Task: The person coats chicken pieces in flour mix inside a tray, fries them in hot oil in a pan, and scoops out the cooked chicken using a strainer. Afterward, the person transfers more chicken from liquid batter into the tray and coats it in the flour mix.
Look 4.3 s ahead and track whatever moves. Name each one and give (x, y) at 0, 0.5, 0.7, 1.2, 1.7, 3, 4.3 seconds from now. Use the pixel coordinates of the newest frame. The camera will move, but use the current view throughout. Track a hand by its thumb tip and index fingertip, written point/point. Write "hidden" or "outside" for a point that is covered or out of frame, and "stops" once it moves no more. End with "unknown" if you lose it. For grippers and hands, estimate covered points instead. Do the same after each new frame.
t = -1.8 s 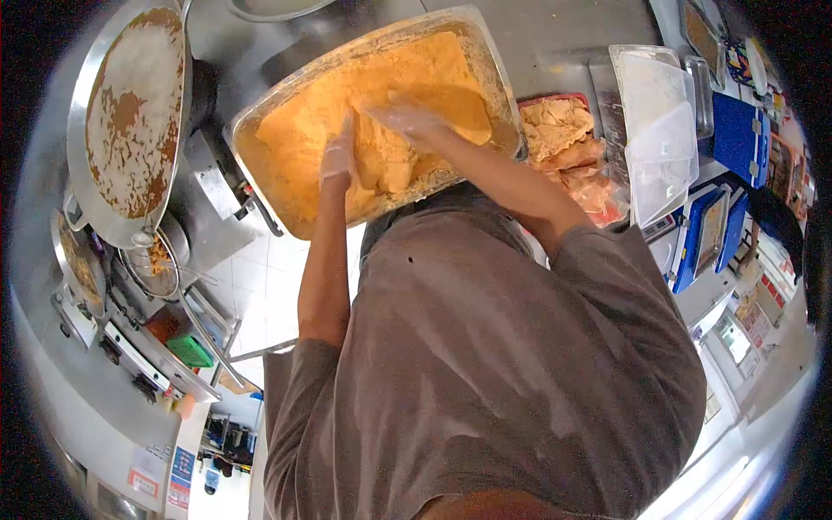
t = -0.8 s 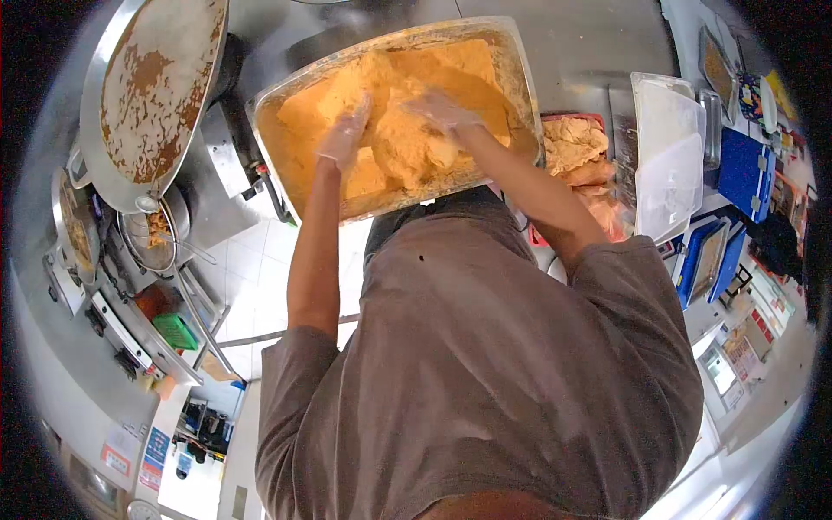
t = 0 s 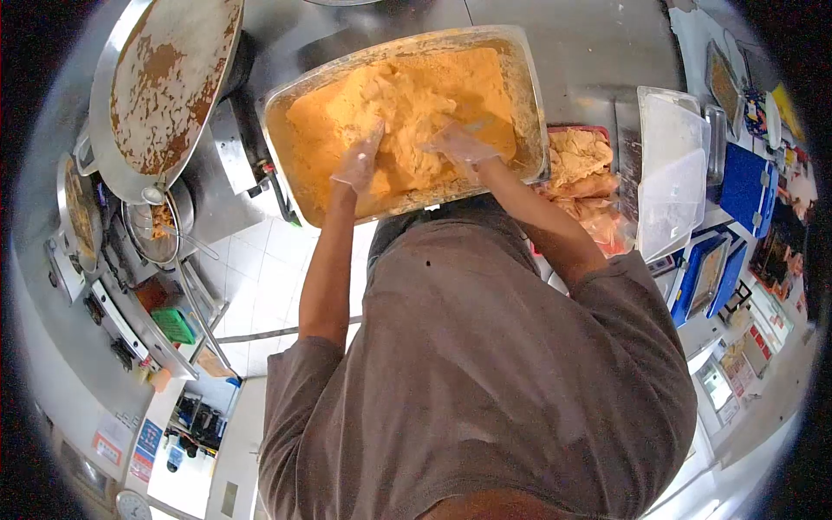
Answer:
left hand: (376, 155)/(379, 123) (360, 180)/(366, 151) (387, 157)/(394, 133) (329, 116)/(320, 113) (364, 118)/(367, 93) (361, 166)/(363, 148) (376, 169)/(377, 159)
right hand: (418, 144)/(421, 130) (448, 136)/(449, 124) (429, 134)/(424, 132) (458, 81)/(471, 77) (411, 108)/(408, 91) (411, 160)/(396, 134) (400, 107)/(397, 93)

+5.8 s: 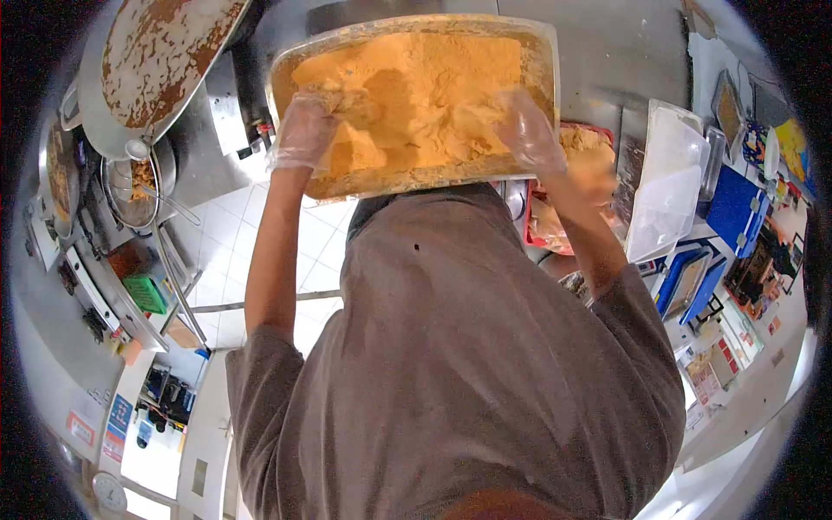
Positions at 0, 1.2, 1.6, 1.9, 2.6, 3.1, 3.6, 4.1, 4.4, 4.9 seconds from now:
handful of floured chicken pieces: hidden hidden (384, 129) (392, 128) (371, 133) (360, 118) outside hidden hidden hidden
handful of floured chicken pieces: hidden hidden (453, 137) (446, 137) (453, 121) (490, 106) outside hidden hidden hidden
left hand: (330, 121)/(336, 101) outside (397, 137)/(378, 107) (399, 137)/(380, 117) (366, 145)/(356, 139) (379, 118)/(363, 107) outside outside (370, 70)/(364, 79) (380, 125)/(389, 116)
right hand: (499, 126)/(506, 102) outside (463, 146)/(470, 133) (466, 147)/(465, 139) (478, 144)/(473, 132) (498, 131)/(495, 119) outside outside (488, 63)/(488, 58) (418, 103)/(427, 80)

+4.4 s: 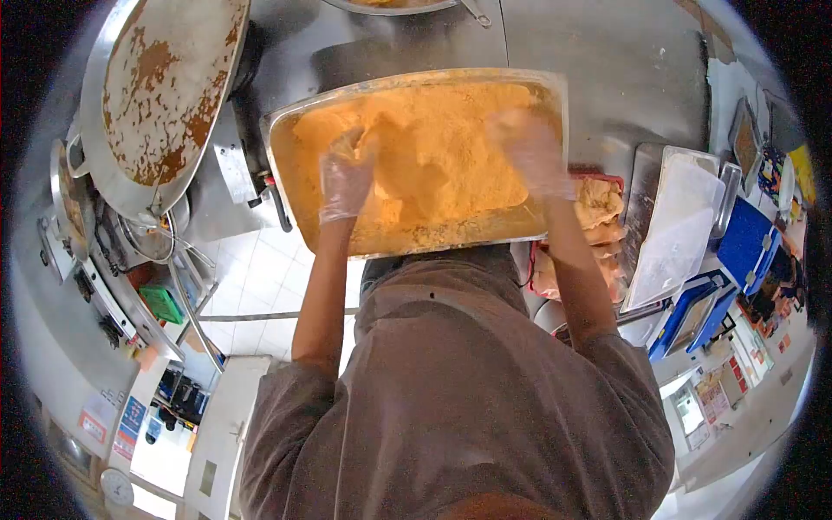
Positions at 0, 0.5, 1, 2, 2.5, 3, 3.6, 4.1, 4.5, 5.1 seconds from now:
floured chicken piece: hidden (421, 188) (423, 167) (505, 189) (526, 30) outside hidden hidden hidden hidden
left hand: (369, 135)/(363, 143) (383, 186)/(392, 175) (409, 183)/(417, 180) (344, 229)/(341, 212) (356, 189)/(344, 169) (356, 176)/(348, 167) (446, 108)/(436, 93) (400, 108)/(404, 93) (360, 111)/(376, 96) (435, 144)/(428, 144)
right hand: (491, 128)/(492, 118) (419, 167)/(429, 138) (435, 179)/(439, 167) (508, 186)/(516, 178) (537, 27)/(558, 15) outside (431, 91)/(410, 88) (408, 99)/(379, 99) (414, 95)/(404, 87) (474, 92)/(466, 80)

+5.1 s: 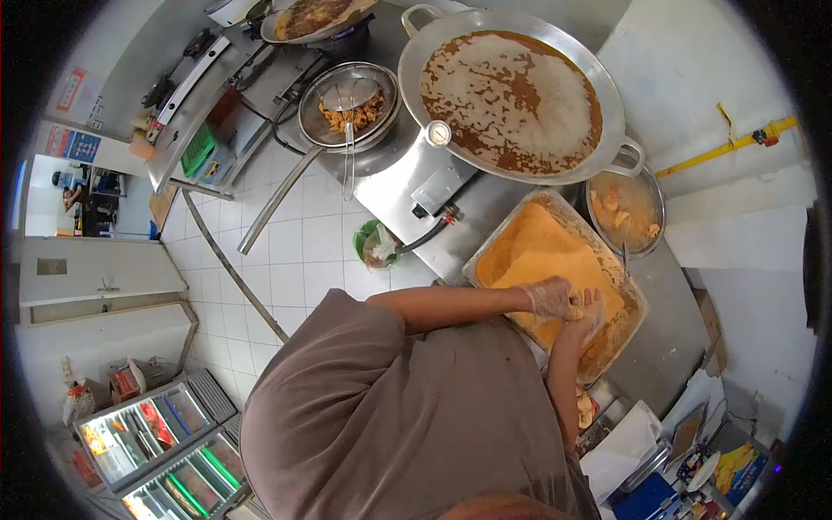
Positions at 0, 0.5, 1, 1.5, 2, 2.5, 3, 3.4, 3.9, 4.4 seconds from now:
flour tray with clear plastic lids: (624, 448) (624, 448) (624, 448) (624, 448) (624, 448) (624, 448) (624, 448) (608, 462) (609, 456) (663, 390)
left hand: (570, 306)/(561, 303) (577, 316)/(581, 314) (539, 265)/(532, 261) (558, 253)/(565, 255) (579, 288)/(587, 297) (524, 262)/(527, 247) (592, 382)/(593, 370) (630, 412)/(621, 405) (641, 397)/(636, 392) (664, 351)/(657, 342)
right hand: (599, 300)/(595, 292) (578, 311)/(577, 305) (604, 357)/(600, 350) (554, 287)/(570, 286) (572, 285)/(574, 286) (605, 372)/(623, 370) outside stops

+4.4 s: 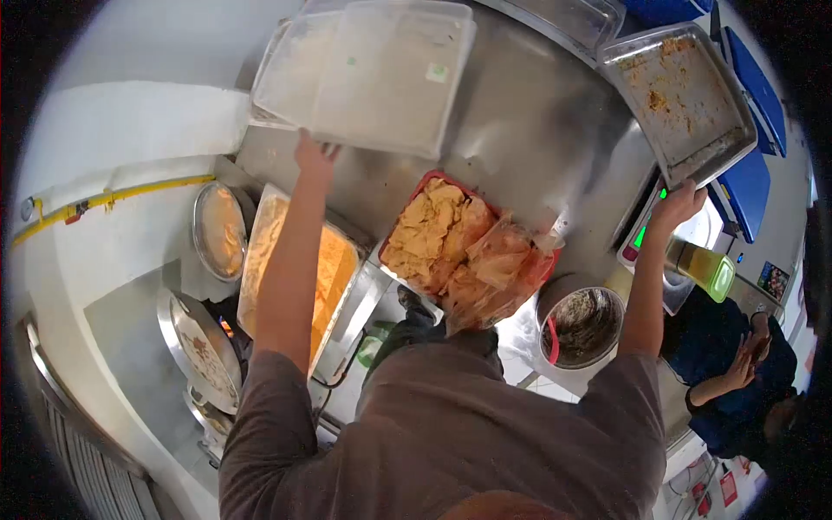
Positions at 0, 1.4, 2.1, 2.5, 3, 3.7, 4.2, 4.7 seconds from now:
large long-handled mesh strainer: (262, 414) (262, 414) (262, 414) (261, 421) (287, 432) (405, 127) (475, 54) (419, 65)
small wire-handled skimmer: hidden (252, 414) (252, 414) (232, 423) (244, 451) (535, 250) (554, 123) (566, 187)
batch of small fried chicken bits: (264, 411) (264, 411) (264, 411) (260, 427) (284, 450) (388, 191) (485, 140) (472, 182)
shallow metal tray: (679, 104) (485, 127) stops
flour tray with clear plastic lids: (364, 75) (302, 77) stops
left hand: (301, 127)/(310, 127) (329, 411)/(329, 400) (309, 472)/(311, 462) (306, 464)/(311, 461) (350, 498)/(354, 497) (381, 359)/(377, 351) (413, 245)/(394, 223) (380, 290)/(371, 270)
right hand: (688, 178)/(687, 174) (554, 157)/(563, 143) (293, 426)/(273, 421) (275, 428)/(263, 428) (327, 473)/(312, 464) (532, 356)/(545, 329) (553, 242)/(564, 216) (554, 278)/(562, 247)

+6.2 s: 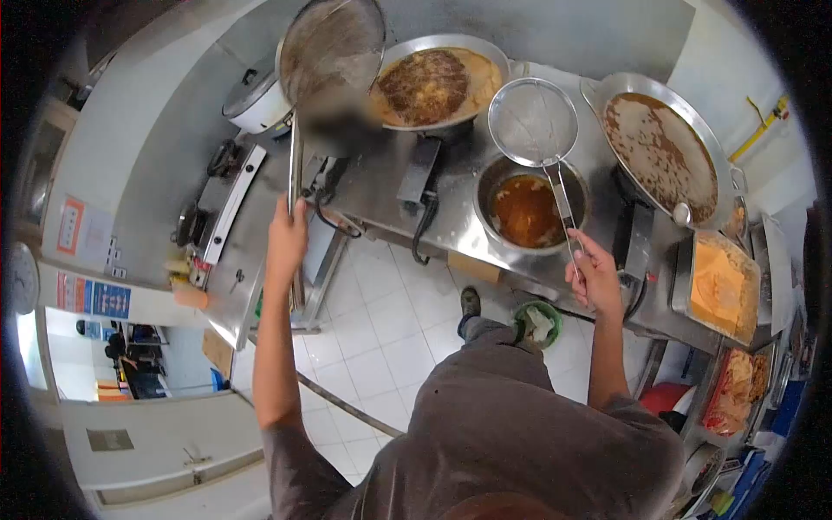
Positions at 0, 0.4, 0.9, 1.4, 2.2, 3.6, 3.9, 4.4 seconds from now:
large long-handled mesh strainer: (333, 52) (388, 26) (380, 26) (371, 27) (391, 24) (369, 56) stops
small wire-handled skimmer: (533, 122) (514, 78) (457, 43) (446, 44) (459, 49) (427, 54) (422, 54) (430, 37)
left hand: (304, 201)/(297, 199) (335, 91)/(328, 93) (323, 80)/(327, 82) (316, 79)/(321, 78) (318, 79)/(321, 68) (329, 88)/(331, 92) (328, 85)/(333, 92) (315, 79)/(322, 86)
right hand: (579, 253)/(571, 232) (541, 198)/(540, 179) (465, 123)/(474, 113) (439, 117)/(456, 106) (463, 124)/(477, 117) (428, 87)/(430, 89) (435, 92)/(440, 94) (460, 76)/(463, 69)

